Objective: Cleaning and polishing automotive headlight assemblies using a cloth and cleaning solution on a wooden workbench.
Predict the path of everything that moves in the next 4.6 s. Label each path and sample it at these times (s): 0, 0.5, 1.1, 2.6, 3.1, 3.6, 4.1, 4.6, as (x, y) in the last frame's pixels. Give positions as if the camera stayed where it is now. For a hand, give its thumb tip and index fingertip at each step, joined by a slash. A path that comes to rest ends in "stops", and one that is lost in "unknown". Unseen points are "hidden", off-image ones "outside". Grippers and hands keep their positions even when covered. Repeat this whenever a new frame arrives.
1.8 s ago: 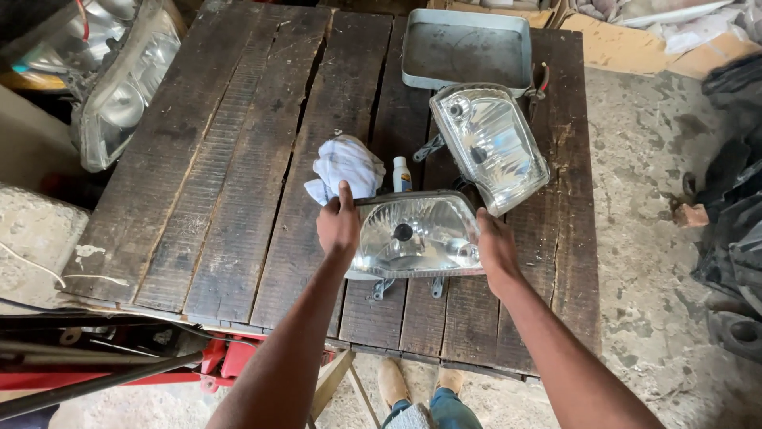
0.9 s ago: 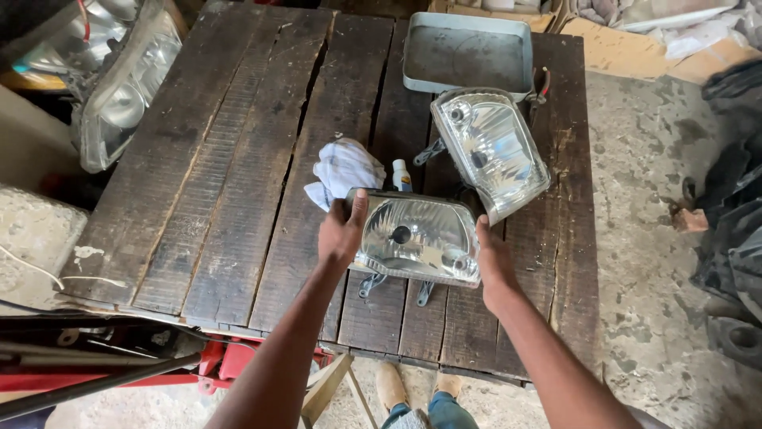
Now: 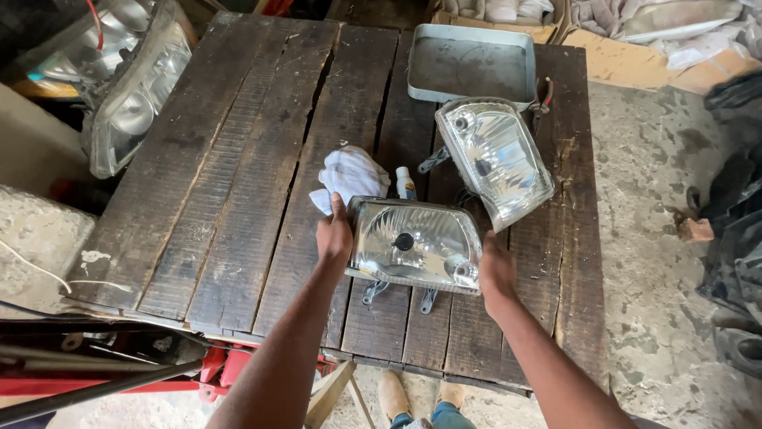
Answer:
clear-lens headlight assembly: (494, 160) (494, 160) (494, 160) (494, 160) (494, 160) (495, 157) (471, 165) (472, 169)
left hand: (334, 195)/(349, 215) (454, 215)/(422, 180) (360, 178)/(360, 207) (331, 211)/(342, 239) (318, 217)/(320, 250) (323, 220)/(326, 256) (335, 205)/(331, 239) (357, 205)/(346, 238)
right hand: (490, 236)/(480, 251) (483, 237)/(471, 256) (486, 242)/(468, 260) (480, 235)/(463, 258) (485, 215)/(482, 243) (530, 179)/(538, 193) (513, 180)/(542, 160) (507, 179)/(532, 157)

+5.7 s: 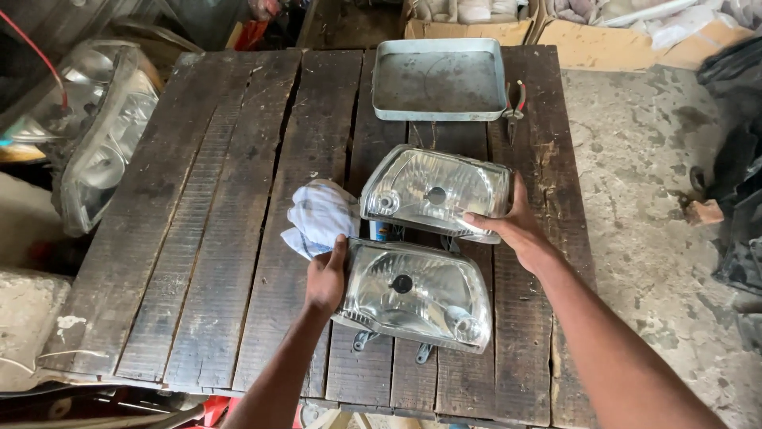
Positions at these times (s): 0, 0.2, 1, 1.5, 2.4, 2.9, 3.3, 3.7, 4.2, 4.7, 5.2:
clear-lens headlight assembly: (414, 294) (416, 295) (419, 293) (412, 295) (410, 291) (415, 287) (409, 291) (421, 283) (432, 323) stops
clear-lens headlight assembly: (437, 194) (440, 193) (428, 190) (428, 192) (428, 191) (427, 193) (427, 193) (456, 155) (433, 164) (391, 194) (361, 216)
left hand: (343, 240)/(352, 275) (351, 236)/(353, 275) (350, 235)/(355, 275) (336, 248)/(342, 286) (333, 244)/(345, 273) (394, 247)/(356, 222) (378, 244)/(362, 222) (408, 236)/(396, 217) (382, 173)/(373, 195) (318, 193)/(355, 196) (301, 244)/(327, 204)
right hand: (459, 216)/(514, 174) (464, 220)/(519, 180) (458, 223)/(502, 169) (470, 229)/(503, 185) (474, 222)/(507, 180) (471, 233)/(493, 204) (460, 235)/(485, 204) (484, 214)/(516, 168) (460, 227)/(516, 166) (459, 258)/(481, 224) (475, 253)/(486, 246)

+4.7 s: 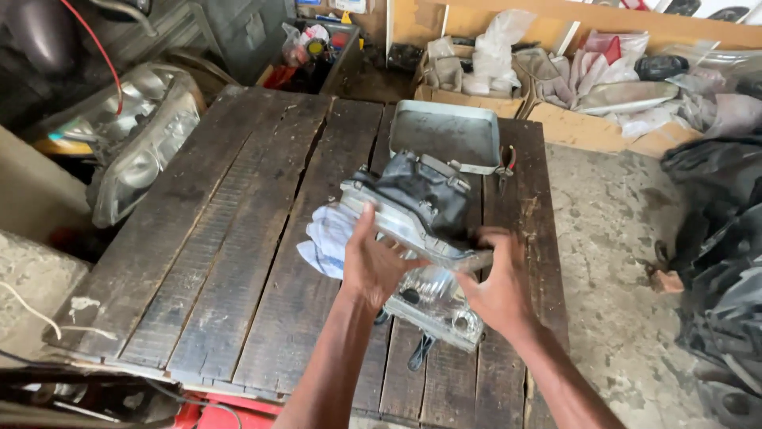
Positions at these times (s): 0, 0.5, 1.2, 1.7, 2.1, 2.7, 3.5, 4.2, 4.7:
clear-lens headlight assembly: (411, 214) (390, 225) (374, 254) (374, 269) (378, 269) (370, 286) (378, 272) (372, 275) (383, 224)
left hand: (362, 202)/(378, 214) (347, 237)/(363, 214) (298, 229)/(362, 210) (311, 226)/(352, 215) (316, 232)/(358, 218) (337, 222)/(378, 216) (341, 204)/(384, 208) (339, 206)/(391, 220) (298, 200)/(355, 205)
right hand: (460, 272)/(480, 245) (477, 260)/(486, 256) (426, 298)/(432, 261) (444, 249)/(452, 220) (401, 272)/(408, 242) (432, 241)/(430, 235) (437, 264)/(438, 249) (444, 242)/(443, 236) (433, 255)/(432, 261)

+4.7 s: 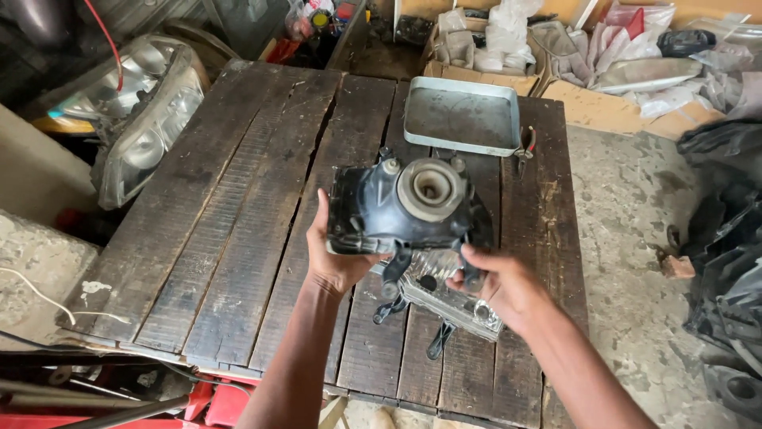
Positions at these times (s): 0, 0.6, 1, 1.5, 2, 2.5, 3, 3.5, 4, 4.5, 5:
clear-lens headlight assembly: (408, 212) (402, 218) (398, 226) (399, 232) (414, 235) (413, 222) (405, 223) (414, 225) (413, 216) (400, 215) (407, 213)
left hand: (320, 187)/(377, 191) (305, 188)/(369, 196) (329, 204)/(370, 207) (328, 219)/(352, 216) (333, 214)/(369, 217) (315, 205)/(333, 201) (282, 180)/(293, 182) (279, 187)/(341, 189) (287, 174)/(351, 188) (307, 213)/(337, 215) (317, 228)/(347, 223)
right hand: (461, 245)/(458, 250) (453, 246)/(458, 252) (452, 234)/(454, 247) (490, 224)/(488, 251) (495, 219)/(488, 216) (523, 191)/(486, 202) (500, 221)/(490, 207) (527, 198)/(503, 190) (514, 179)/(488, 162) (495, 192)/(478, 183) (455, 202)/(465, 198)

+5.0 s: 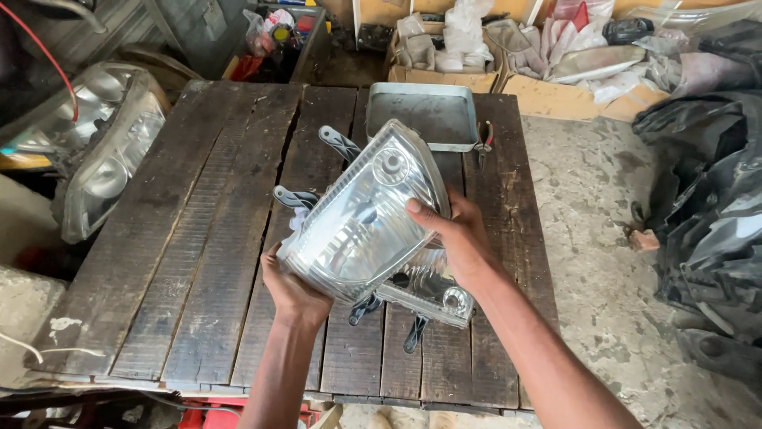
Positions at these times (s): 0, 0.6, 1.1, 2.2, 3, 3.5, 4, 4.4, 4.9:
clear-lens headlight assembly: (426, 287) (426, 287) (426, 287) (426, 287) (426, 287) (426, 287) (410, 271) stops
clear-lens headlight assembly: (363, 216) (395, 226) (403, 242) (384, 223) (377, 217) (392, 181) (419, 158) (412, 166) (408, 176)
left hand: (278, 239)/(310, 232) (301, 203)/(290, 191) (397, 227)/(373, 191) (346, 261)/(327, 234) (308, 236)/(310, 244) (323, 195)/(318, 195) (402, 261)/(363, 232) (395, 280)/(349, 244) (392, 280)/(349, 244)
right hand: (403, 201)/(415, 197) (419, 211)/(427, 184) (410, 234)/(409, 181) (466, 169)/(477, 202) (453, 177)/(452, 163) (448, 177)/(472, 158) (470, 162)/(495, 161) (451, 171)/(466, 168) (444, 175)/(455, 173)

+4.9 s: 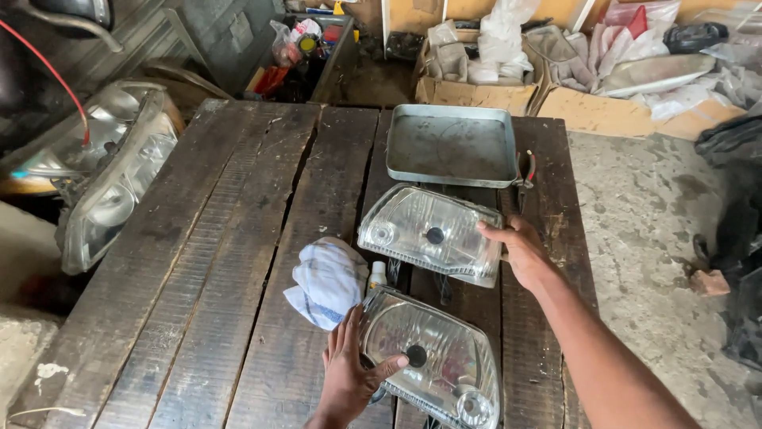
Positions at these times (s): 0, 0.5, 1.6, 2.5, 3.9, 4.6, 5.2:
clear-lens headlight assembly: (429, 356) (430, 363) (428, 363) (419, 377) (375, 412) (349, 414) (343, 373)
clear-lens headlight assembly: (431, 234) (437, 239) (446, 232) (437, 258) stops
left hand: (406, 358)/(358, 304) (406, 358)/(357, 302) (404, 357)/(357, 301) (402, 357)/(357, 304) (307, 329)/(368, 293) (315, 307)/(365, 288) (300, 301)/(340, 299)
right hand: (475, 228)/(489, 221) (471, 247)/(510, 225) (468, 254)/(517, 218) (442, 351)/(490, 344) (421, 385)/(431, 301) (460, 297)/(445, 288) (422, 348)/(420, 318)

